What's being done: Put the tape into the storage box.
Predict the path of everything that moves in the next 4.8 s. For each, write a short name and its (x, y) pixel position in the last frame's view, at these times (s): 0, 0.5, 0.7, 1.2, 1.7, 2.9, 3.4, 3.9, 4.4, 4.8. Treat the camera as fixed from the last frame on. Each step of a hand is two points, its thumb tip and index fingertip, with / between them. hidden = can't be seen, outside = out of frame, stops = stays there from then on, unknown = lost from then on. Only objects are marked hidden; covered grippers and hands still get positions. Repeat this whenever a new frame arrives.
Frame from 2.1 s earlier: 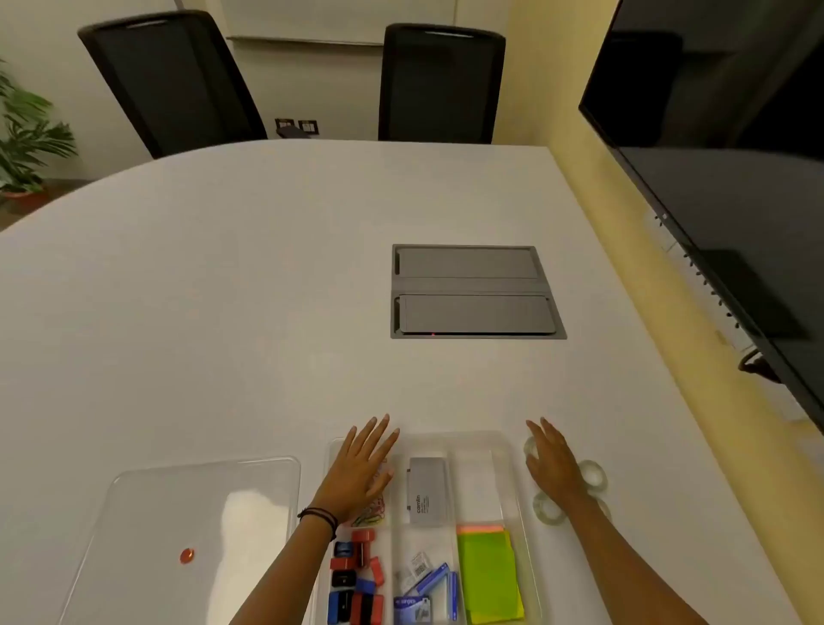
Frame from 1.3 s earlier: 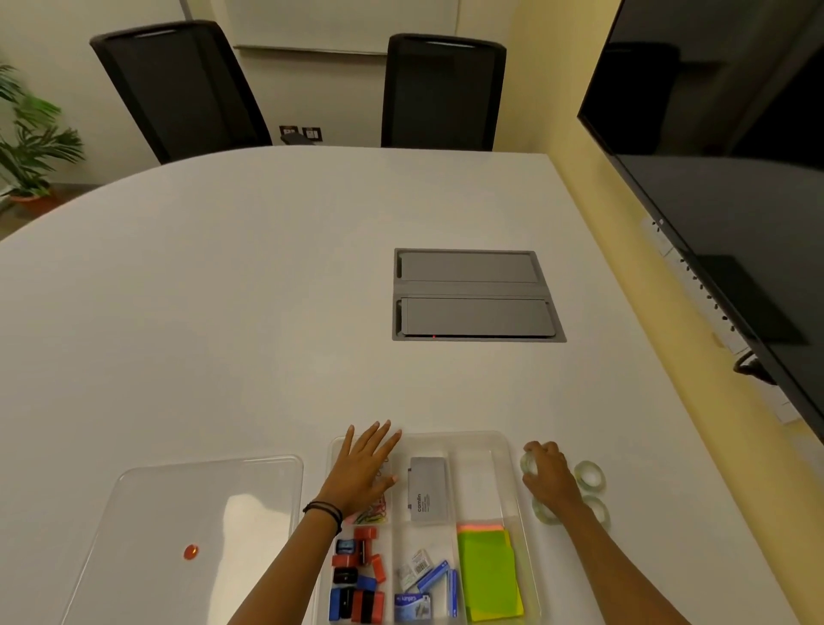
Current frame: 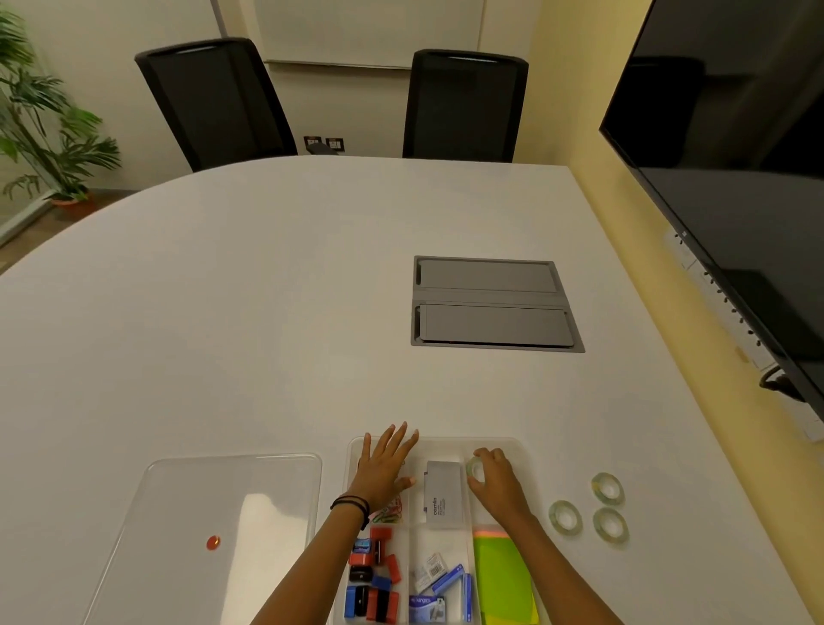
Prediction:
clear tape roll: (565, 518) (565, 518) (565, 518) (565, 518) (563, 519) (493, 479) (483, 502) (482, 509) stops
right hand: (468, 473)/(474, 451) (472, 477)/(473, 451) (484, 468)/(482, 450) (564, 493)/(555, 480) (555, 541)/(553, 494) (483, 486)/(485, 470) (471, 511)/(481, 489) (490, 493)/(493, 481) (596, 501)/(597, 489) (595, 540)/(603, 512)

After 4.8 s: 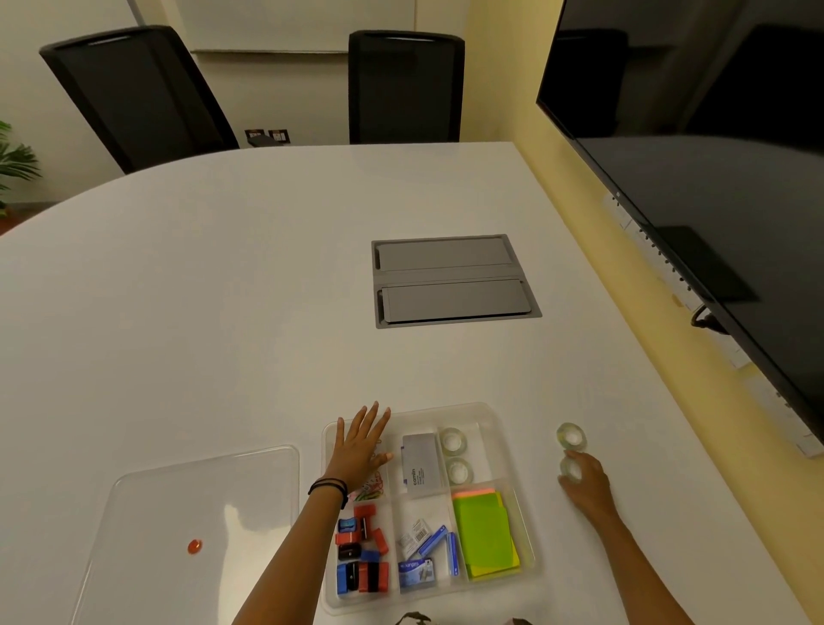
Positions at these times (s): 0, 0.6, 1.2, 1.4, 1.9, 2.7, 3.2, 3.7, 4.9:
clear tape roll: (572, 469) (554, 476) (474, 451) (471, 462) (476, 467) stops
clear tape roll: (572, 437) (572, 437) (572, 437) (572, 437) (572, 437) (572, 437) (552, 458) (549, 470) (462, 437)
right hand: (563, 484)/(569, 458) (545, 483)/(553, 464) (464, 459)/(463, 436) (474, 467)/(460, 448) (478, 465)/(462, 451) (548, 468)/(552, 443) (556, 471)/(545, 458) (559, 489)/(544, 462) (458, 444)/(455, 423)

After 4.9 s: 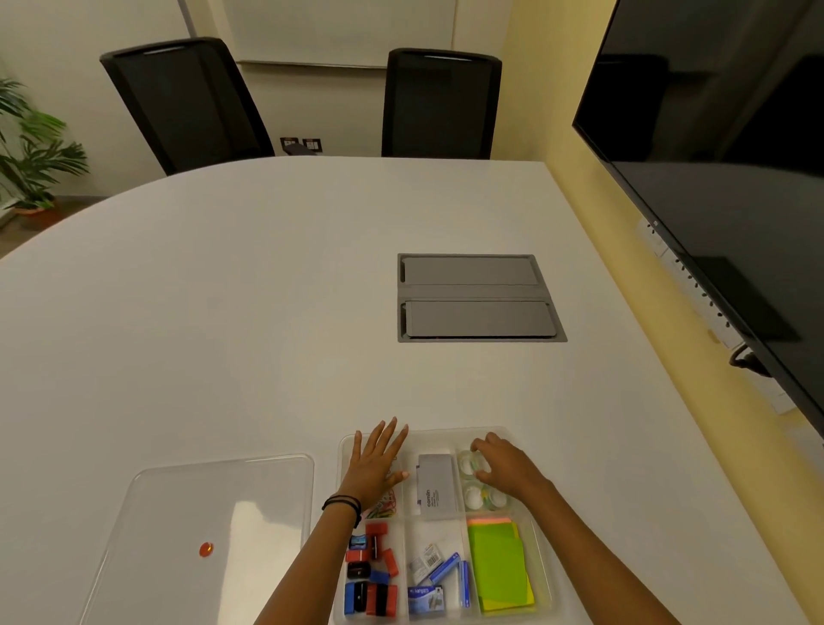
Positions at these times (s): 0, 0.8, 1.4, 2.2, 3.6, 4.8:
clear tape roll: (496, 496) (496, 496) (496, 496) (496, 496) (490, 496) (478, 496)
right hand: (476, 469)/(474, 446) (497, 467)/(475, 440) (487, 461)/(476, 438) (486, 462)/(475, 444) (498, 474)/(488, 472) (488, 484)/(486, 489)

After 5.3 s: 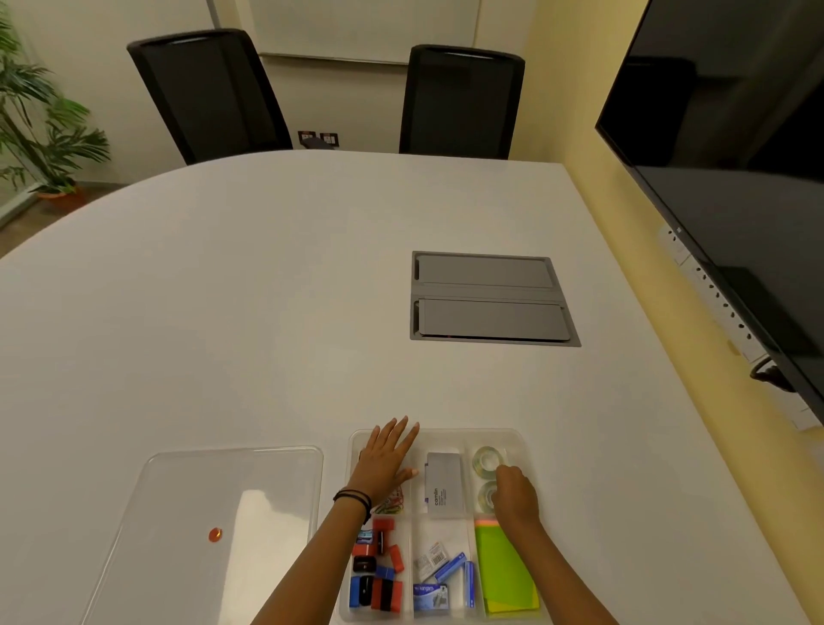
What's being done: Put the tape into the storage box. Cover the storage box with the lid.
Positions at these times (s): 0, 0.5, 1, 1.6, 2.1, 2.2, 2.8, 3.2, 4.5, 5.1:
clear plastic lid with red dot: (215, 535) (215, 535) (215, 535) (215, 535) (216, 535) (215, 536) (208, 526) (200, 510) (443, 503) (440, 507)
left hand: (417, 464)/(414, 420) (388, 459)/(391, 419) (203, 515)/(200, 484) (122, 563)/(110, 549) (120, 546)/(118, 553) (117, 549)/(120, 553) (121, 546)/(106, 543) (114, 547)/(121, 544) (353, 509)/(341, 507) (353, 517)/(345, 516)
right hand: (501, 487)/(494, 494) (466, 459)/(460, 449) (320, 512)/(309, 504) (280, 542)/(286, 521) (283, 532)/(292, 510) (283, 530)/(292, 515) (290, 506)/(307, 486) (276, 466)/(272, 470) (527, 500)/(542, 482) (521, 504)/(534, 487)

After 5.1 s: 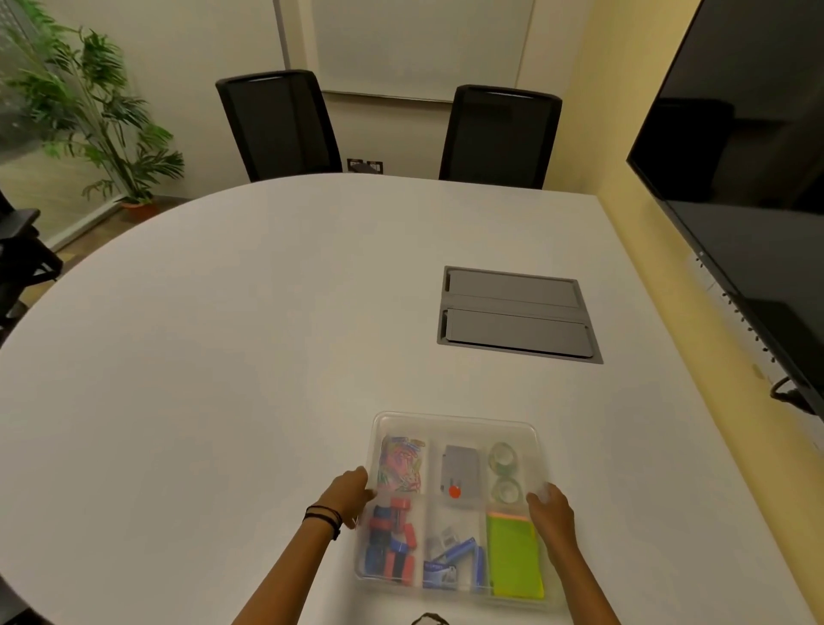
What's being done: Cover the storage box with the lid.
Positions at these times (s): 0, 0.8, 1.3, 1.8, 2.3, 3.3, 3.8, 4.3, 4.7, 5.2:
left hand: (374, 490)/(366, 490) (371, 492)/(366, 488) (389, 431)/(387, 405) (448, 436)/(454, 412) (448, 439)/(455, 417) (396, 395)/(394, 414) (382, 428)/(378, 419) (381, 468)/(371, 444) (382, 480)/(368, 460) (384, 487)/(371, 457)
right hand: (532, 498)/(546, 486) (532, 500)/(549, 492) (532, 441)/(540, 427) (529, 428)/(524, 439) (530, 428)/(526, 445) (527, 426)/(523, 441) (539, 480)/(540, 483) (547, 499)/(549, 513) (517, 518)/(525, 479) (443, 553)/(458, 497)

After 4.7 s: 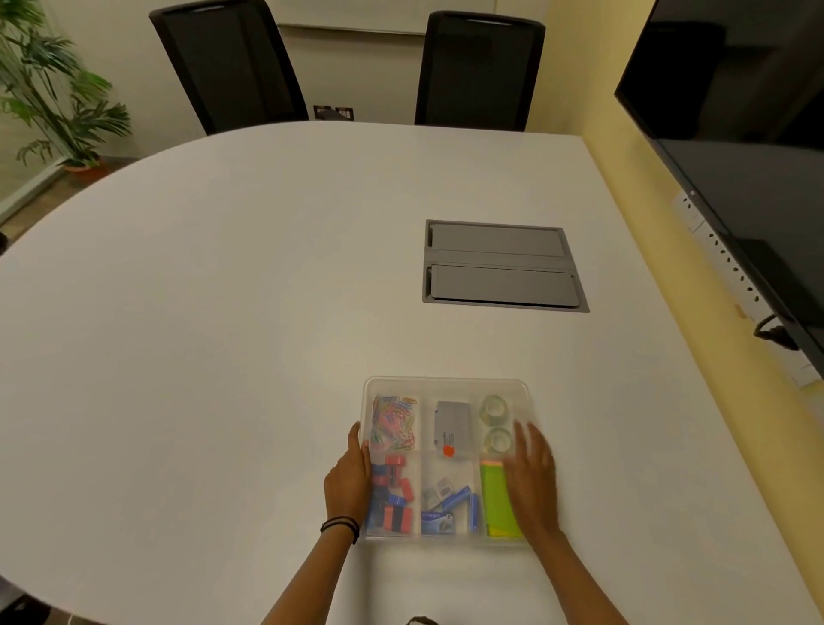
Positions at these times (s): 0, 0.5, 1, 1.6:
left hand: (374, 443)/(360, 424) (377, 449)/(362, 421) (429, 513)/(436, 462) (428, 509)/(436, 466)
right hand: (509, 468)/(516, 431) (440, 508)/(452, 453) (441, 503)/(452, 453) (448, 494)/(452, 450)

